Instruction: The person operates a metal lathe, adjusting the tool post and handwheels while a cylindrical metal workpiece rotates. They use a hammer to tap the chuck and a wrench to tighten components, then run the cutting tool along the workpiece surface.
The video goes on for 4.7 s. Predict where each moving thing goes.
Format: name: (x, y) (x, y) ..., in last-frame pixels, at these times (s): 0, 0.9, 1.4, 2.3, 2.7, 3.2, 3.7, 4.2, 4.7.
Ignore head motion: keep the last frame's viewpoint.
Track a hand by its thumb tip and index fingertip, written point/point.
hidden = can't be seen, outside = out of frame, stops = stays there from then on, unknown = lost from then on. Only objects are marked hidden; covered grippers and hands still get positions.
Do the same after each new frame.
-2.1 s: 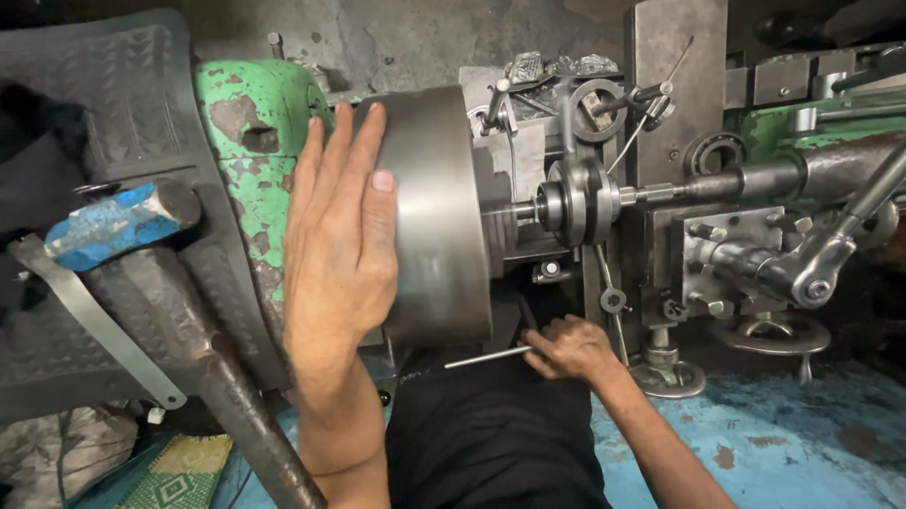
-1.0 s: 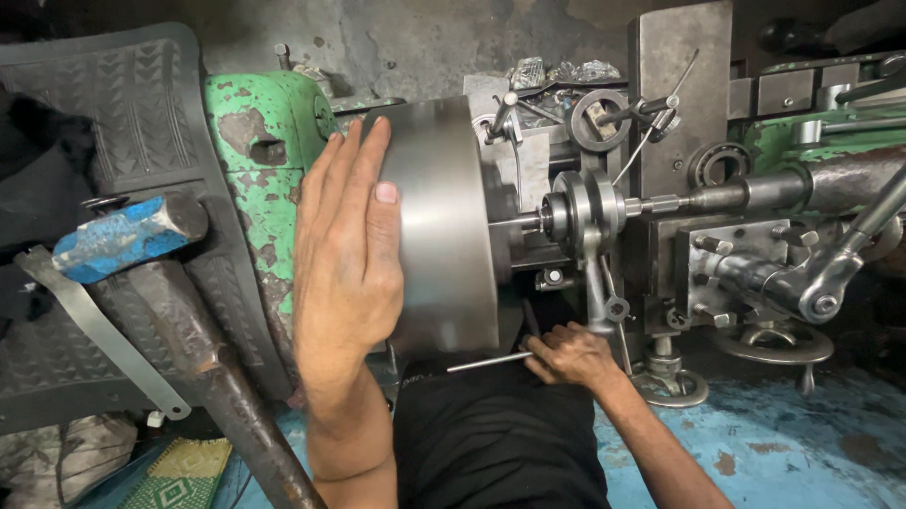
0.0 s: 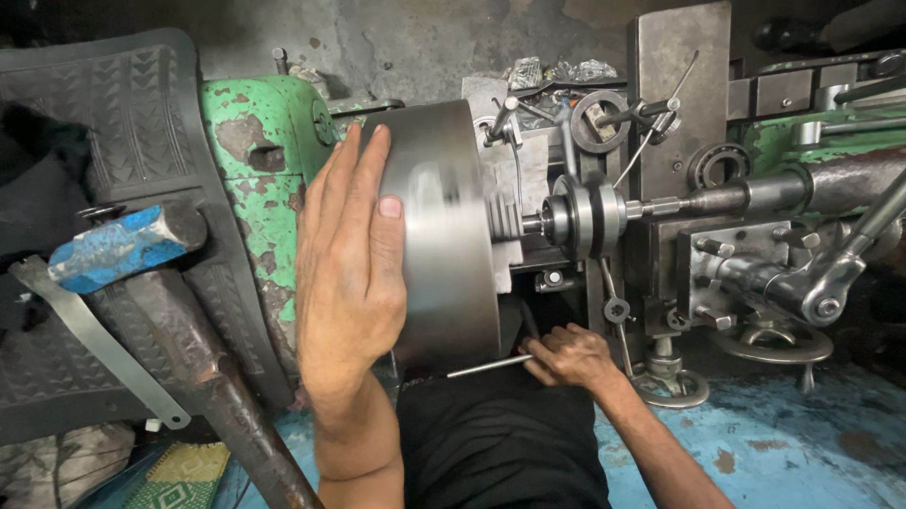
steel T-handle chuck key: (525, 355) (527, 355) (525, 354) (551, 475) (488, 490) (445, 494) (436, 418) (465, 387) (479, 472)
round steel lathe chuck: (435, 230) (435, 232) (433, 229) (439, 253) (424, 255) stops
left hand: (388, 197)/(379, 136) (388, 200)/(378, 140) (384, 197)/(377, 138) (410, 322)/(388, 264) (342, 426)/(344, 395) outside outside (403, 498)/(427, 502) (374, 400)/(342, 395)
right hand: (527, 354)/(537, 345) (526, 357)/(536, 345) (525, 355)/(537, 346) (548, 489)/(545, 480) (486, 483)/(472, 484) (485, 449)/(444, 419) (482, 441)/(450, 439) (482, 440)/(477, 429) outside

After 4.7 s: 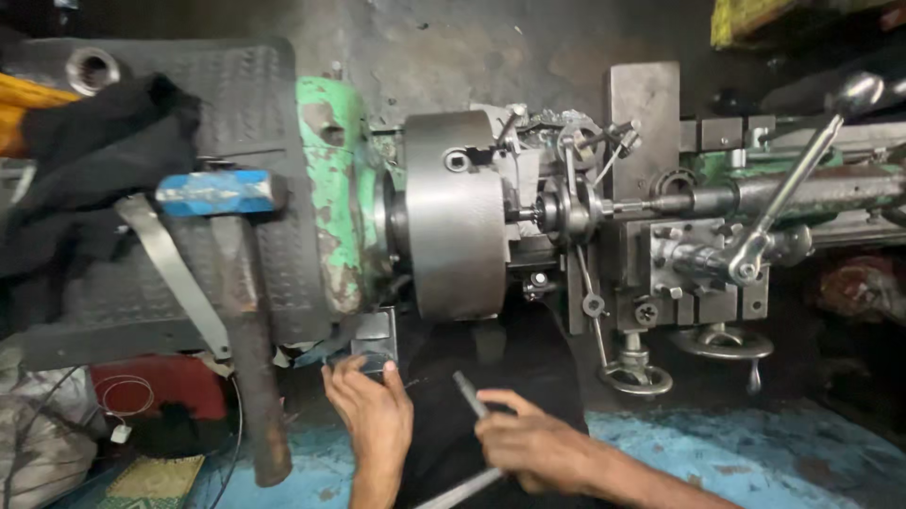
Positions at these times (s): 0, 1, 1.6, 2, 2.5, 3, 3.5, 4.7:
steel T-handle chuck key: (483, 431) (515, 411) (524, 403) (531, 405) (627, 315) (775, 175) (773, 170) (786, 176)
left hand: (392, 362)/(362, 357) (395, 351)/(340, 331) (396, 351)/(338, 332) (401, 357)/(344, 346) (444, 298)/(432, 262) (448, 159)/(444, 120) (439, 154)/(435, 119) (438, 156)/(434, 119)
right hand: (514, 470)/(511, 467) (530, 432)/(533, 434) (536, 424)/(537, 425) (546, 426)/(552, 426) (814, 379)/(815, 390) (763, 198)/(774, 218) (754, 227)/(774, 226) (757, 233)/(775, 241)

